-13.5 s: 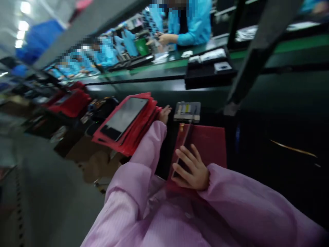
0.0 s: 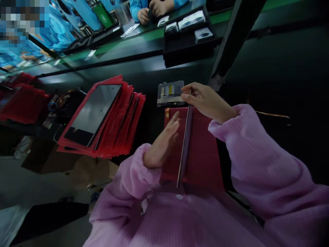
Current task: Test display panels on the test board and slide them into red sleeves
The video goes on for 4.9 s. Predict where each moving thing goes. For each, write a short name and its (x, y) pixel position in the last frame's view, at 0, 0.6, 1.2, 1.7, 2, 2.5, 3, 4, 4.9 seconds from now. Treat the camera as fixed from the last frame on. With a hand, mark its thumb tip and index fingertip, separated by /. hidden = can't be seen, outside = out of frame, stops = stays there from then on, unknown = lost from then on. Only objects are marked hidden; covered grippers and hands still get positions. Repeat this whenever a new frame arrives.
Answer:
tablet display panel: (185, 145) (184, 147) (185, 147) (186, 145) (186, 144) (184, 147) (182, 148) (187, 146) (193, 141)
left hand: (172, 120)/(177, 110) (158, 101)/(160, 95) (149, 115)/(150, 110) (145, 156)/(148, 151) (153, 103)/(155, 97) (158, 99)/(160, 95) (158, 100)/(160, 95) (161, 164)/(163, 155) (171, 164)/(171, 152)
right hand: (182, 96)/(180, 94) (185, 97)/(183, 96) (184, 96)/(184, 90) (183, 96)/(183, 94) (184, 96)/(184, 94) (184, 96)/(183, 95) (183, 97)/(183, 95) (190, 95)/(192, 95) (207, 114)/(207, 111)

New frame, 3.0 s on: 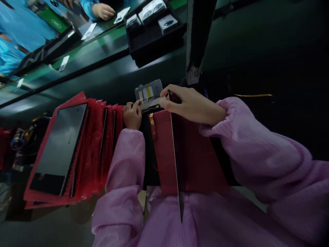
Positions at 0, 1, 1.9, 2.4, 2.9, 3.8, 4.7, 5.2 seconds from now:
tablet display panel: (176, 156) (181, 152) (186, 140) (186, 143) stops
orange flex ribbon cable: (153, 127) (153, 127) (153, 127) (165, 142) (164, 142) (165, 140) (154, 140) (154, 140)
left hand: (138, 107)/(139, 100) (159, 179)/(159, 168) (169, 175)/(166, 162) (170, 175)/(167, 162) (170, 176)/(167, 162) (173, 178)/(168, 160) (170, 173)/(169, 160) (172, 171)/(170, 159)
right hand: (160, 103)/(160, 100) (167, 99)/(171, 97) (193, 111)/(191, 108) (185, 175)/(182, 173) (185, 173)/(182, 171) (176, 167)/(178, 162) (211, 147)/(209, 146) (211, 145)/(211, 150)

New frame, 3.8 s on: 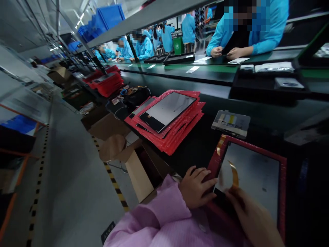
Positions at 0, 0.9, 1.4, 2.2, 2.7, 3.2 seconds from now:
tablet display panel: (249, 184) (244, 182) (247, 183) outside (299, 199) (187, 113)
red bubble sleeve: (246, 187) (246, 187) (246, 187) outside outside (181, 160)
orange flex ribbon cable: (229, 163) (214, 155) stops
left hand: (217, 197)/(219, 180) (217, 191)/(221, 181) (220, 191)/(222, 182) (272, 224)/(236, 171) (217, 209)/(209, 153) (149, 117)/(153, 99)
right hand: (229, 191)/(227, 191) (283, 214)/(277, 211) (286, 213)/(282, 216) unknown

